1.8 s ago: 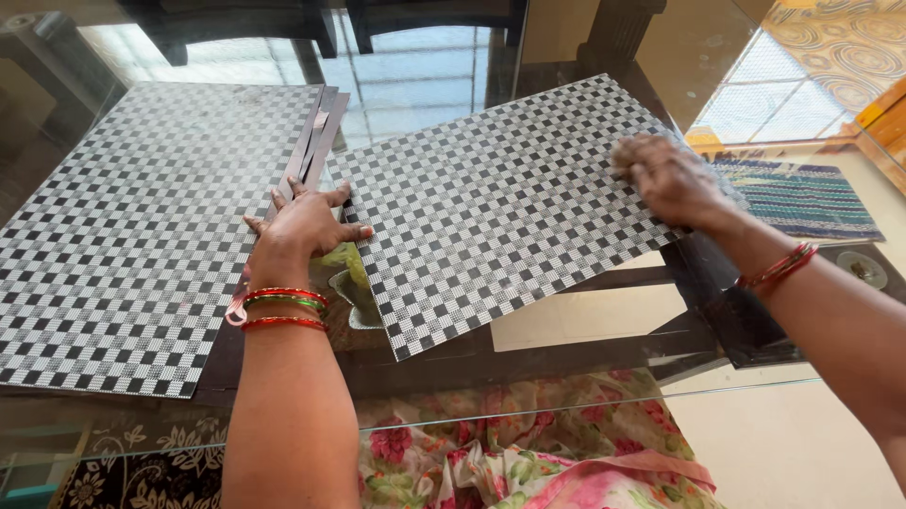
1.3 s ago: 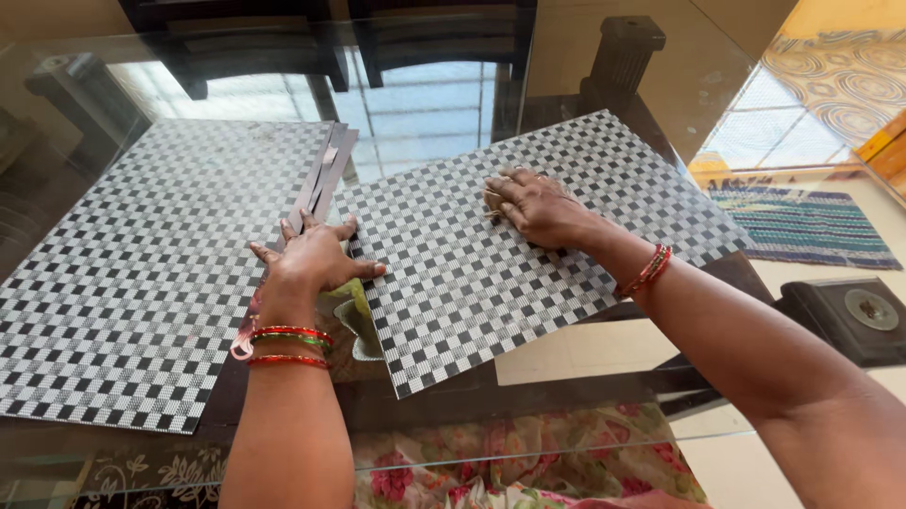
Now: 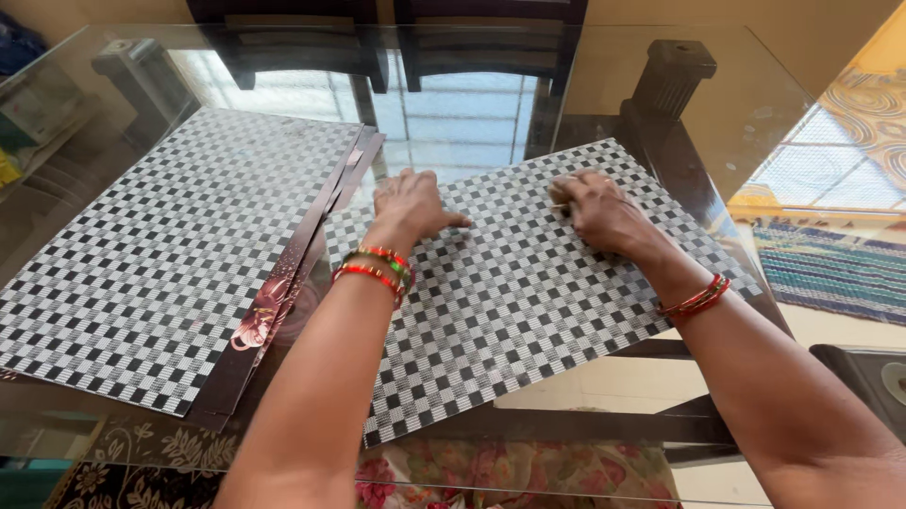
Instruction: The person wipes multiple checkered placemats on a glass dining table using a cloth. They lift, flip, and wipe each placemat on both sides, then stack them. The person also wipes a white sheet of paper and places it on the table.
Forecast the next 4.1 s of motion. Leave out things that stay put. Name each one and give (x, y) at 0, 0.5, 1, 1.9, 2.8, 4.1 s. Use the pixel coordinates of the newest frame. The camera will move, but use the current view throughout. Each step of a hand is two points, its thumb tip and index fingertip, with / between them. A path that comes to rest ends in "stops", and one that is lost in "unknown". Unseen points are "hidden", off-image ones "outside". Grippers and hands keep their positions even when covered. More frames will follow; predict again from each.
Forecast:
black and white checkered placemat with white back: (517, 277) (524, 273) (526, 276) (505, 85) (541, 235) (528, 229)
small brown wiping cloth: (565, 198) (546, 211) (547, 187) (629, 159) (485, 236) (434, 206)
left hand: (468, 229)/(428, 194) (484, 226)/(436, 180) (464, 174)/(461, 167) (478, 96)/(480, 74) (428, 284)/(408, 271) (412, 287)/(381, 245)
right hand: (571, 200)/(554, 182) (546, 216)/(533, 196) (555, 192)/(546, 153) (659, 91)/(665, 69) (471, 243)/(479, 214) (441, 225)/(418, 204)

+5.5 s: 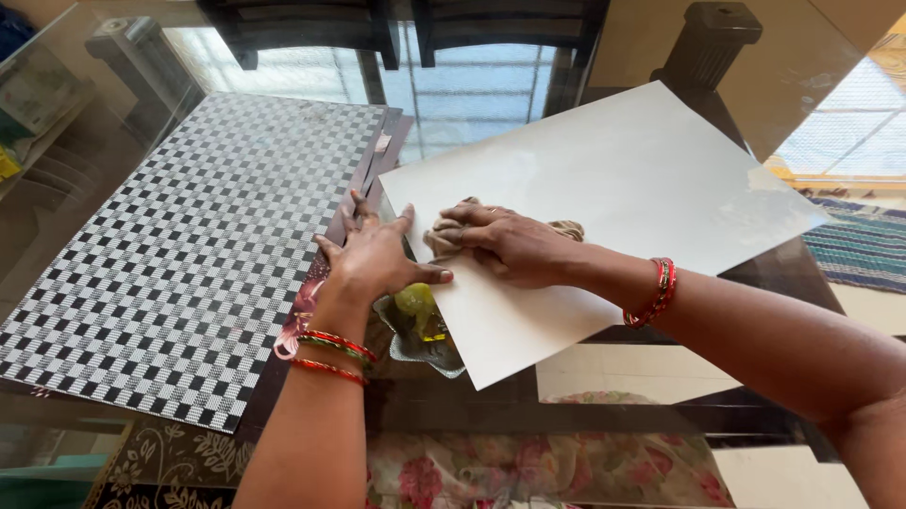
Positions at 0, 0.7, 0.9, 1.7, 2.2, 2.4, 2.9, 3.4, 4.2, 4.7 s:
black and white checkered placemat with white back: (583, 212) (580, 214) (577, 216) (588, 225) (585, 224) (583, 223) (570, 222) (570, 225) (574, 228) (579, 230)
small brown wiping cloth: (460, 230) (602, 183) (606, 196) (753, 159) (574, 154) (626, 127) (646, 159) (643, 219) (705, 215) (673, 230)
left hand: (454, 283)/(398, 204) (448, 262)/(405, 207) (423, 242)/(407, 199) (553, 252)/(515, 217) unknown
right hand: (464, 259)/(427, 235) (594, 205)/(576, 203) (593, 217)/(590, 175) (721, 186)/(722, 154) (560, 172)/(553, 141) (607, 136)/(608, 109) (641, 168)/(619, 159) (656, 201)/(624, 184) (662, 220)/(676, 195) (657, 242)/(647, 220)

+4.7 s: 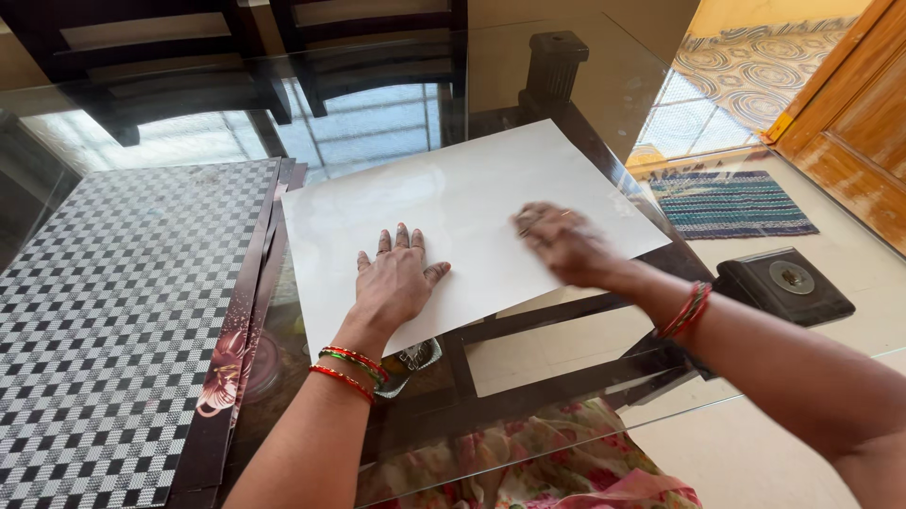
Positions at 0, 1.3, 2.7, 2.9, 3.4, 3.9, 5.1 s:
small brown wiping cloth: (538, 226) (482, 175) (529, 158) (492, 163) (509, 182) (432, 210) (532, 157)
left hand: (447, 264)/(414, 230) (442, 265)/(415, 230) (447, 269)/(388, 227) (448, 269)/(387, 225) (447, 272)/(388, 227) (444, 276)/(386, 228) (375, 271)/(316, 240)
right hand: (526, 239)/(518, 222) (464, 180)/(469, 163) (493, 172)/(505, 144) (443, 193)/(462, 148) (481, 182)/(477, 162) (406, 228)/(410, 189) (513, 158)/(517, 149)

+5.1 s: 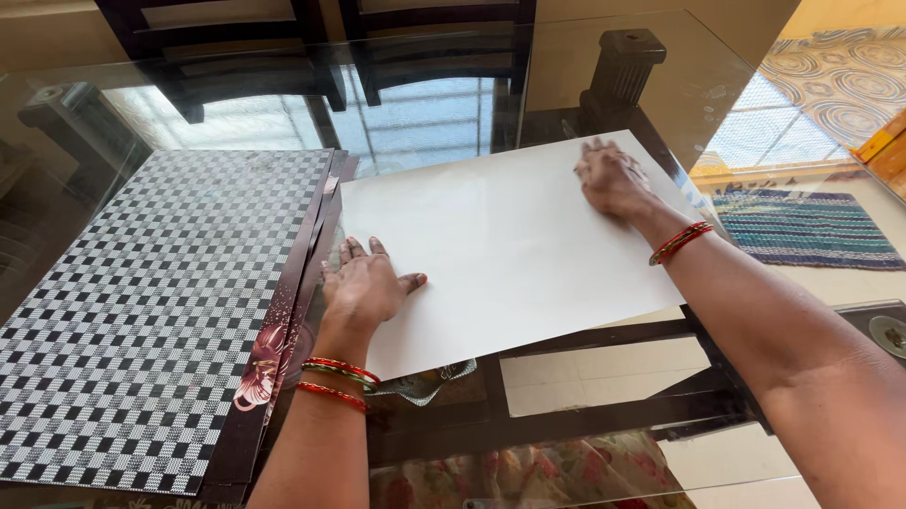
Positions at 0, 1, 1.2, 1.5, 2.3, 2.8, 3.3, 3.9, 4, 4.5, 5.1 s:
black and white checkered placemat with white back: (524, 250) (550, 246) (548, 246) (545, 244) (539, 248) (537, 242) (534, 241) (537, 240) (536, 238) (548, 246) (546, 252)
small brown wiping cloth: (597, 167) (377, 195) (365, 184) (364, 188) (411, 240) (559, 203) (424, 308) (641, 229) (640, 226) (536, 267) (714, 227)
left hand: (424, 277)/(368, 240) (403, 289)/(378, 241) (404, 289)/(377, 244) (402, 287)/(376, 257) (415, 288)/(360, 239) (381, 262)/(365, 247) (397, 251)/(371, 253) (445, 282)/(394, 230) (481, 294)/(429, 232) (539, 344)/(479, 248) (535, 325)/(473, 249)
right hand: (578, 167)/(581, 157) (360, 205)/(357, 180) (344, 192)/(345, 162) (354, 202)/(350, 176) (398, 249)/(395, 217) (543, 205)/(547, 179) (410, 327)/(408, 285) (612, 230)/(613, 198) (616, 229)/(621, 197) (514, 282)/(512, 242) (693, 225)/(692, 194)

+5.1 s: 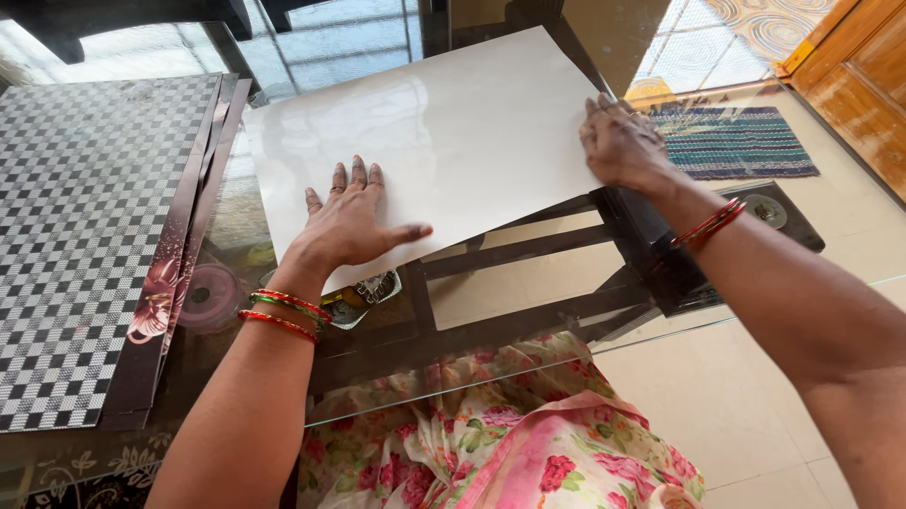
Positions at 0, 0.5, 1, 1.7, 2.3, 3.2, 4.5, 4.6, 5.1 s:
small brown wiping cloth: (606, 130) (518, 179) (544, 112) (532, 50) (508, 74) (468, 124) (500, 91) (497, 91) (484, 73)
left hand: (431, 233)/(373, 167) (451, 216)/(414, 164) (461, 215)/(425, 161) (468, 214)/(431, 159) (467, 215)/(430, 160) (468, 223)/(422, 163) (447, 92)/(406, 59) (442, 88)/(406, 52) (393, 41)/(400, 45)
right hand: (584, 129)/(587, 99) (496, 189)/(490, 154) (522, 116)/(521, 86) (515, 47)/(516, 29) (487, 72)/(492, 49) (454, 125)/(453, 99) (477, 89)/(479, 67) (477, 90)/(479, 71) (474, 62)/(482, 6)

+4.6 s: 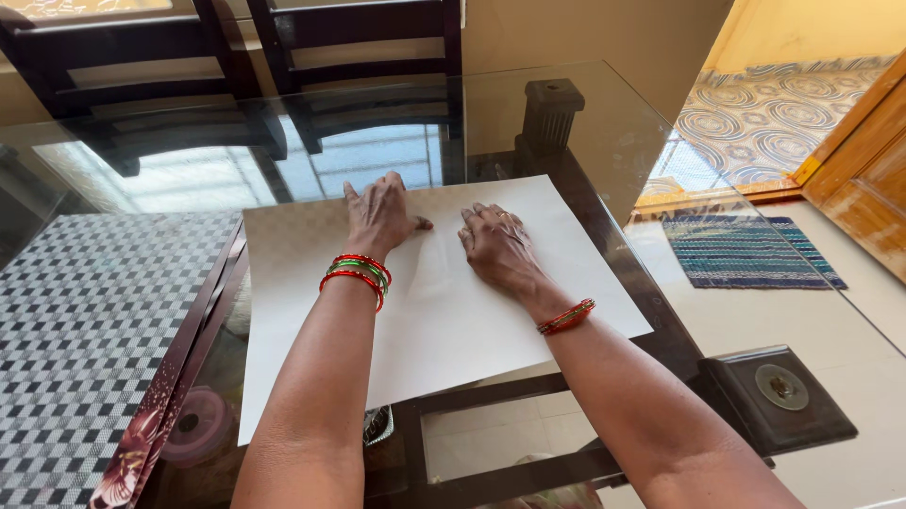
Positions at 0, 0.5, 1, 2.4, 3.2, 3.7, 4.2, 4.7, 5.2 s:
black and white checkered placemat with white back: (432, 290) (419, 291) (363, 264) (426, 320) stops
small brown wiping cloth: (484, 233) (467, 226) (477, 169) (402, 338) (419, 283) (467, 216) (467, 217) (259, 281) (412, 217)
left hand: (432, 227)/(400, 195) (383, 198)/(389, 201) (311, 175)/(310, 187) (414, 409)/(358, 332) (394, 413)/(361, 318) (405, 405)/(361, 318) (411, 403)/(361, 320) (409, 412)/(369, 328) (412, 405)/(362, 321)
right hand: (464, 234)/(468, 213) (458, 216)/(465, 171) (458, 139)/(461, 145) (394, 362)/(381, 323) (405, 299)/(406, 272) (449, 221)/(449, 198) (437, 215)/(463, 190) (248, 306)/(245, 272) (400, 222)/(397, 202)

